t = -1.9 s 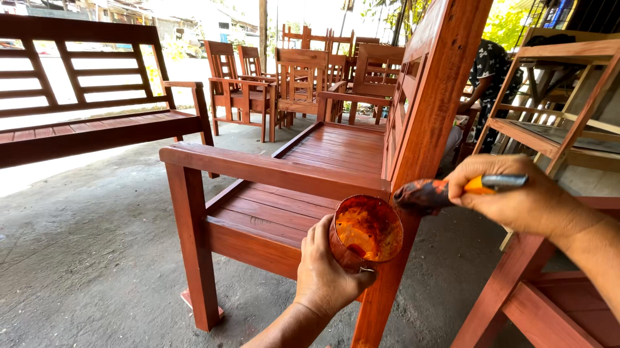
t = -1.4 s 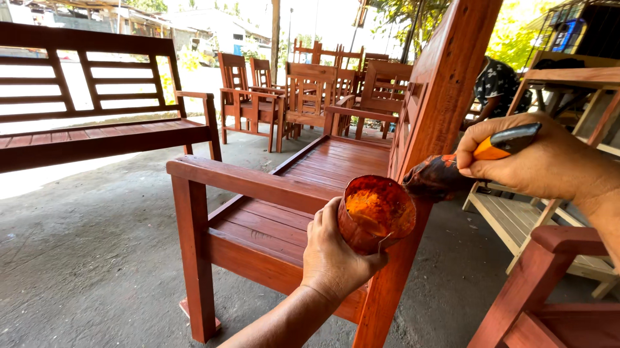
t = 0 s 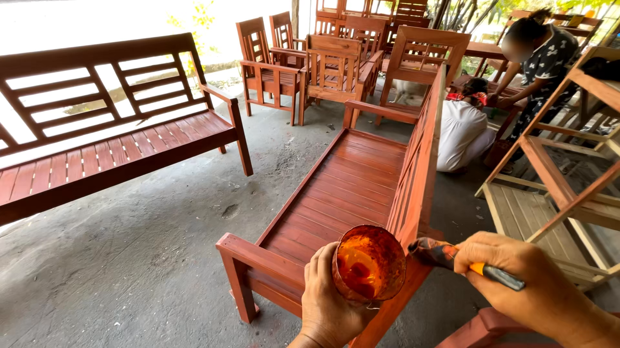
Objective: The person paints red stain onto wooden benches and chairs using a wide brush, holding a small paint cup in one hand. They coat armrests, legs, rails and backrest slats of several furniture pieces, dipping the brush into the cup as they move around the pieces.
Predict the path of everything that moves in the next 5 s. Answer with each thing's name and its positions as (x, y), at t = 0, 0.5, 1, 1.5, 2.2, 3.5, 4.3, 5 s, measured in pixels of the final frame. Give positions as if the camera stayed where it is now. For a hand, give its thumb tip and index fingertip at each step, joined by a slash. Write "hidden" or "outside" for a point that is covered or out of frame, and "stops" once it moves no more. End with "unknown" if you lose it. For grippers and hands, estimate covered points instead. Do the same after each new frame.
small orange-stained paint cup: (368, 265) (368, 252) (346, 243) (332, 221) (261, 213) (253, 197) (294, 208) (284, 197)
wide paintbrush with orange and black handle: (460, 260) (450, 243) (436, 251) (389, 268) (341, 303) (335, 302) (383, 307) (406, 256)
left hand: (377, 301)/(337, 243) (372, 288)/(334, 230) (353, 287)/(312, 220) (340, 255)/(303, 200) (260, 243)/(242, 195) (252, 222)/(236, 181) (293, 236)/(277, 189) (281, 229)/(267, 179)
right hand: (463, 278)/(463, 274) (457, 261)/(453, 258) (440, 258)/(431, 261) (379, 265)/(381, 264) (337, 295)/(336, 293) (328, 308)/(329, 304) (377, 312)/(380, 308) (404, 261)/(401, 259)

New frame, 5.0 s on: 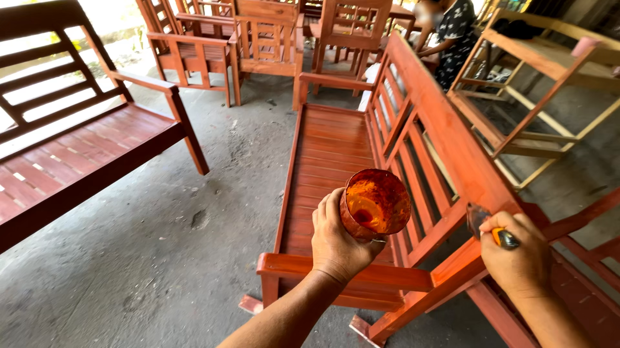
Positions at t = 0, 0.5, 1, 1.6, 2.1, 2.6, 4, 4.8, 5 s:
small orange-stained paint cup: (374, 204) (322, 207) (261, 200) (252, 203) (346, 178) (462, 132) (563, 63) (545, 68) (539, 78)
wide paintbrush with orange and black handle: (491, 229) (436, 284) (285, 272) (269, 281) (357, 269) outside (606, 61) (585, 52) (569, 68)
left hand: (382, 239)/(345, 188) (334, 241)/(293, 194) (274, 225)/(230, 191) (265, 225)/(222, 196) (356, 207)/(316, 169) (470, 162)/(428, 118) (578, 98)/(542, 54) (555, 94)/(528, 61) (552, 103)/(524, 70)
right hand: (489, 234)/(488, 233) (427, 276)/(430, 274) (280, 275)/(279, 271) (272, 285)/(265, 284) (355, 276)/(355, 275) (618, 124)/outside (595, 77)/(591, 68) (576, 63)/(577, 53) (564, 79)/(564, 69)

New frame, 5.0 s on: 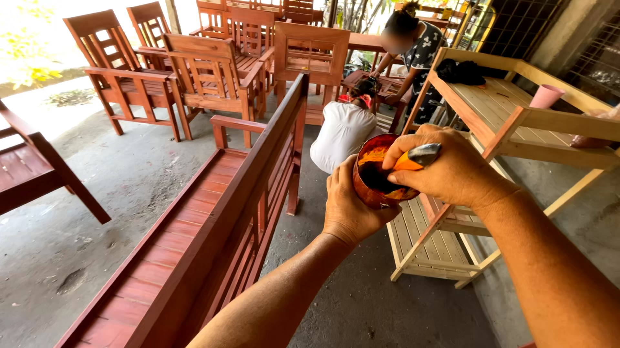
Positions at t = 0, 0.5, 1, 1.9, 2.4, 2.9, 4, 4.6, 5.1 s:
small orange-stained paint cup: (378, 170) (362, 160) (340, 159) (381, 111) (341, 111) (339, 113) (323, 133) (255, 154) (194, 248)
wide paintbrush with orange and black handle: (399, 164) (387, 152) (359, 151) (399, 92) (354, 98) (353, 102) (335, 117) (292, 131) (210, 174)
left hand: (396, 211)/(356, 156) (379, 200)/(342, 145) (360, 201)/(319, 144) (396, 139)/(360, 100) (360, 136)/(324, 100) (356, 136)/(321, 105) (340, 151)/(306, 125) (281, 173)/(234, 153) (234, 248)/(161, 248)
right hand: (392, 181)/(392, 165) (370, 165)/(379, 152) (341, 166)/(351, 151) (387, 106)/(391, 96) (348, 111)/(348, 100) (352, 114)/(348, 102) (336, 128)/(331, 119) (294, 142)/(286, 141) (218, 177)/(209, 172)

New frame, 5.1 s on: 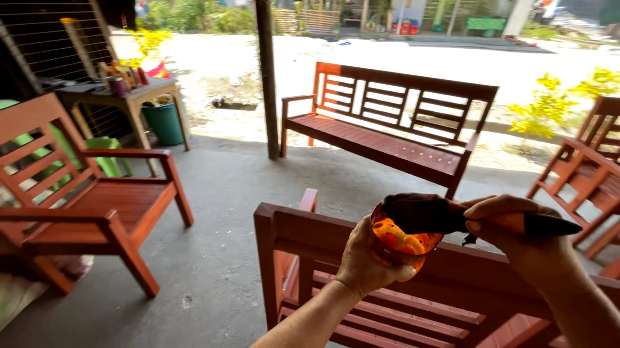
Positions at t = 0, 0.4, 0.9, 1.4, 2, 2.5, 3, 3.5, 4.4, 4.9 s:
small orange-stained paint cup: (401, 238) (312, 246) (260, 263) (282, 261) (395, 277) (343, 278) (251, 266) (242, 262) (260, 250) (279, 243)
wide paintbrush with orange and black handle: (470, 217) (377, 229) (336, 253) (342, 253) (591, 321) (514, 300) (326, 263) (300, 267) (300, 239) (339, 249)
left hand: (415, 269)/(393, 217) (327, 273)/(293, 237) (273, 286)/(239, 257) (298, 286)/(264, 253) (412, 311)/(376, 262) (364, 306)/(331, 265) (269, 291)/(235, 261) (259, 288)/(226, 259) (277, 276)/(239, 245) (297, 270)/(260, 237)
right hand: (472, 225)/(471, 215) (389, 227)/(389, 225) (336, 257)/(337, 253) (336, 257)/(338, 252) (586, 319)/(591, 323) (502, 296)/(505, 304) (315, 267)/(320, 265) (291, 269)/(296, 269) (296, 241)/(293, 238) (332, 254)/(329, 251)

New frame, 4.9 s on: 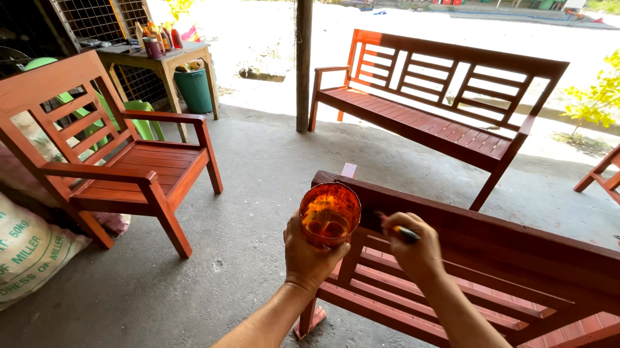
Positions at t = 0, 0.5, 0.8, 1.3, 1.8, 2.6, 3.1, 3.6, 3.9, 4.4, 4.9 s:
small orange-stained paint cup: (329, 215) (306, 214) (326, 202) (368, 206) (310, 197) (374, 201) (350, 198) (307, 189) (352, 188) (420, 197) (378, 182)
wide paintbrush with orange and black handle: (393, 227) (350, 213) (418, 235) (578, 285) (383, 230) (518, 270) (498, 273) (353, 235) (437, 253) outside (456, 267)
left hand: (347, 244)/(309, 208) (325, 241)/(282, 204) (346, 231)/(308, 195) (386, 238)/(348, 194) (330, 226)/(291, 190) (391, 233)/(353, 189) (370, 230)/(328, 187) (326, 217)/(289, 183) (370, 219)/(330, 174) (435, 234)/(398, 182) (395, 214)/(359, 168)
right hand: (385, 232)/(383, 228) (350, 214)/(346, 212) (414, 238)/(414, 234) (576, 281)/(570, 280) (381, 238)/(377, 234) (520, 277)/(511, 272) (502, 274)/(487, 271) (352, 241)/(348, 239) (434, 263)/(431, 256) outside (449, 271)/(446, 266)

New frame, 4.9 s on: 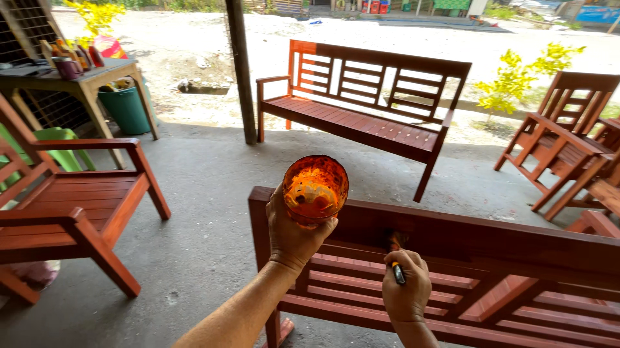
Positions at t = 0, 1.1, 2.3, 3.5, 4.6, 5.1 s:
small orange-stained paint cup: (315, 190) (336, 179) (553, 254) (494, 232) (465, 224) (503, 213)
wide paintbrush with orange and black handle: (396, 258) (406, 231) (581, 268) (593, 278) (517, 289) (565, 288)
left hand: (334, 219)/(295, 179) (358, 208)/(317, 170) (566, 294)/(533, 228) (520, 263)/(477, 223) (493, 253)/(450, 216) (533, 244)/(490, 206)
right hand: (391, 262)/(388, 259) (398, 230)/(402, 232) (577, 282)/(572, 272) (592, 281)/(601, 278) (499, 283)/(505, 286) (556, 288)/(562, 289)

